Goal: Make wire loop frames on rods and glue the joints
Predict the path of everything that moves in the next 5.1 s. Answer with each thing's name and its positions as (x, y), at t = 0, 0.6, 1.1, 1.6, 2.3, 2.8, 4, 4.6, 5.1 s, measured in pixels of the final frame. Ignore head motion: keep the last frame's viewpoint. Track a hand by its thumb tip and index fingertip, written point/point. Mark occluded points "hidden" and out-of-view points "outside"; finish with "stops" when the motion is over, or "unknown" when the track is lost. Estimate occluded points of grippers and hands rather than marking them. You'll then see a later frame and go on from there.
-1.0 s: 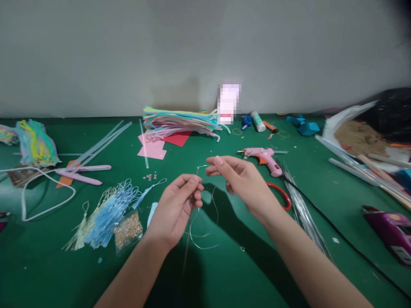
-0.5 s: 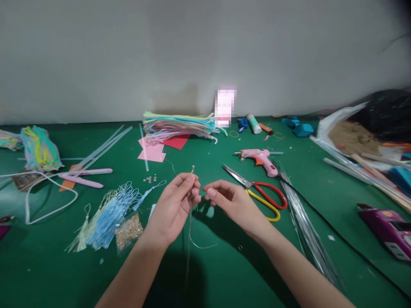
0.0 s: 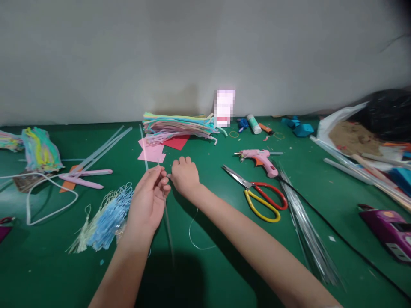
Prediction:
thin straight wire rod: (167, 218) (176, 223) (181, 234) (176, 255) stops
curved thin silver wire: (189, 229) (189, 229) (189, 229) (191, 229) (204, 213) (203, 223) (191, 224) (194, 227) (195, 231)
curved thin silver wire: (203, 184) (208, 175) (232, 206) (227, 211) (245, 189) (230, 205) (224, 199) (227, 206) (226, 206)
left hand: (161, 168)/(162, 169) (180, 172)/(185, 174) (192, 189)/(193, 183) (196, 189)/(198, 184) (217, 188)/(217, 191) (208, 191)/(209, 195) (207, 190)/(207, 194) (208, 199)/(212, 198) (208, 196)/(216, 203)
right hand: (174, 170)/(177, 167) (212, 183)/(207, 174) (234, 221)/(233, 219) (232, 218)/(233, 224) (245, 198)/(244, 205) (232, 216)/(232, 221) (224, 215)/(225, 219) (226, 217)/(227, 220) (228, 215)/(229, 218)

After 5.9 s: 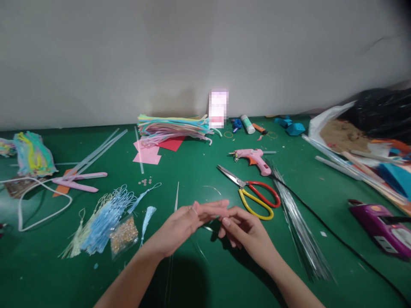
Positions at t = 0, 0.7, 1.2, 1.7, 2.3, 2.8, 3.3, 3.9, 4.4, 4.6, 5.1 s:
curved thin silver wire: (193, 235) (189, 229) (193, 219) (187, 236) (187, 218) (196, 180) (196, 179) (186, 189) stops
curved thin silver wire: (220, 197) (214, 206) (220, 203) (218, 210) (220, 202) (220, 204) (223, 207) (220, 204) (223, 210) (216, 199) (210, 199)
left hand: (202, 201)/(231, 215) (201, 195)/(204, 197) (199, 194)/(203, 198) (192, 193)/(193, 191) (204, 254)/(198, 197) (204, 242)/(200, 188) (204, 244)/(199, 188) (202, 237)/(197, 194) (210, 233)/(213, 212) (208, 215)/(208, 198) (214, 208)/(215, 220)
right hand: (222, 218)/(220, 223) (220, 215)/(219, 219) (224, 210)/(222, 211) (225, 213)/(226, 217) (221, 226)/(222, 206) (221, 247)/(223, 207) (220, 241)/(224, 213) (222, 219)/(224, 200) (216, 189)/(215, 191) (210, 188)/(213, 189) (208, 194)/(204, 195)

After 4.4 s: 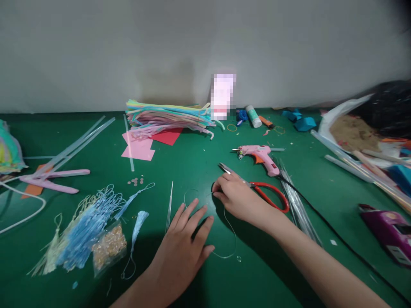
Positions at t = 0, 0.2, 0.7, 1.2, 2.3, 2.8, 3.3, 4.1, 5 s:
curved thin silver wire: (185, 198) (185, 198) (185, 198) (185, 198) (185, 198) (185, 198) (185, 198) (182, 233) (184, 225)
curved thin silver wire: (225, 216) (219, 206) (214, 210) (213, 206) (214, 207) (213, 205) (220, 221) (223, 210) (223, 216)
left hand: (211, 243)/(215, 220) (210, 226)/(209, 205) (218, 219)/(218, 233) (209, 214)/(213, 206) (205, 210)/(209, 205) (201, 209)/(208, 202) (188, 203)/(192, 187) (203, 265)/(203, 191) (200, 262)/(195, 183)
right hand: (217, 191)/(216, 194) (212, 194)/(215, 194) (212, 204)/(205, 203) (210, 196)/(205, 195) (211, 198)/(208, 193) (212, 198)/(208, 194) (215, 194)/(211, 195) (225, 249)/(218, 193) (224, 257)/(220, 199)

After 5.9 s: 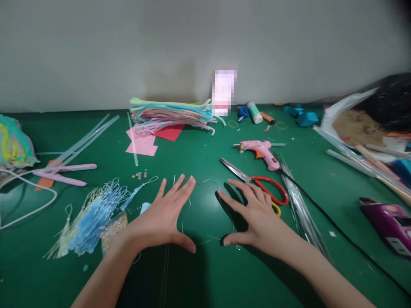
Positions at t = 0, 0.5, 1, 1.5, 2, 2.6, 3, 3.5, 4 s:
thin straight wire rod: (167, 248) (167, 248) (167, 248) (167, 248) (167, 248) (167, 248) (167, 248) (194, 237) (245, 247)
curved thin silver wire: (186, 214) (184, 217) (183, 222) (208, 221) (190, 236) (194, 233) (153, 227) (120, 255) (192, 225)
curved thin silver wire: (223, 209) (222, 208) (226, 211) (233, 214) (232, 222) (226, 223) (187, 208) (182, 218) (217, 202)
left hand: (200, 253)/(197, 180) (196, 201)/(193, 175) (196, 185)/(197, 182) (205, 189)/(207, 192) (210, 190)/(208, 194) (208, 193)/(207, 197) (176, 179)/(174, 184) (167, 186)/(165, 192) (199, 182)/(199, 187)
right hand: (224, 240)/(219, 193) (223, 198)/(223, 183) (214, 179)/(212, 181) (212, 190)/(208, 187) (212, 193)/(212, 192) (207, 195)/(208, 196) (203, 186)/(202, 190) (181, 193)/(181, 187) (223, 207)/(221, 207)

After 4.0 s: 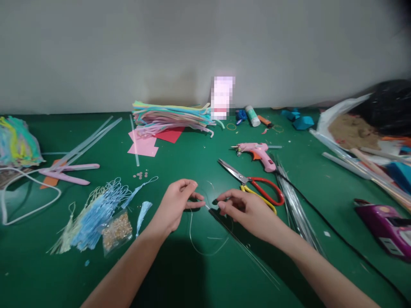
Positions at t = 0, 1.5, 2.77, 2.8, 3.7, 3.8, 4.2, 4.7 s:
thin straight wire rod: (241, 244) (223, 238) stops
curved thin silver wire: (191, 224) (179, 248) (205, 243) (207, 249) (195, 194) (193, 192) (195, 208) (195, 209)
curved thin silver wire: (215, 201) (240, 208) (228, 201) (228, 201) (227, 194) stops
left hand: (198, 182)/(198, 187) (206, 189)/(203, 196) (209, 219)/(208, 217) (208, 218)/(207, 216) (229, 250)/(218, 201) (225, 244)/(217, 198) (206, 239)/(206, 185) (206, 235)/(205, 183)
right hand: (221, 206)/(219, 206) (232, 191)/(237, 198) (228, 198)/(228, 203) (228, 198)/(228, 203) (228, 192)/(229, 197) (228, 191)/(229, 196) stops

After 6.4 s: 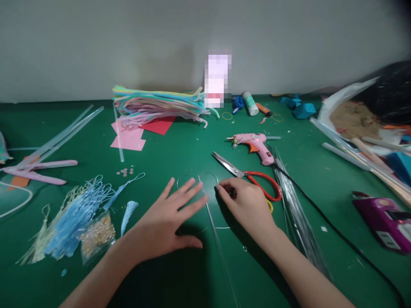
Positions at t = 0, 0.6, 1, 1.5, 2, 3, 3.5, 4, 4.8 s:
thin straight wire rod: (215, 234) (214, 233) (214, 231) (191, 229) (195, 249) (192, 243) (187, 264) (187, 259) (186, 235)
curved thin silver wire: (218, 187) (218, 196) stops
left hand: (202, 249)/(208, 198) (192, 210)/(199, 197) (192, 203)/(193, 203) (187, 199)/(188, 204) (196, 206)/(195, 207) (198, 206)/(193, 217) (194, 215)/(187, 227) (190, 212)/(184, 225) (189, 198)/(184, 208)
right hand: (220, 186)/(218, 190) (214, 231)/(219, 230) (211, 224)/(213, 232) (190, 236)/(192, 228) (187, 258)/(192, 245) (180, 256)/(175, 258) (182, 292)/(176, 284) (186, 271)/(185, 271) (186, 239)/(183, 240)

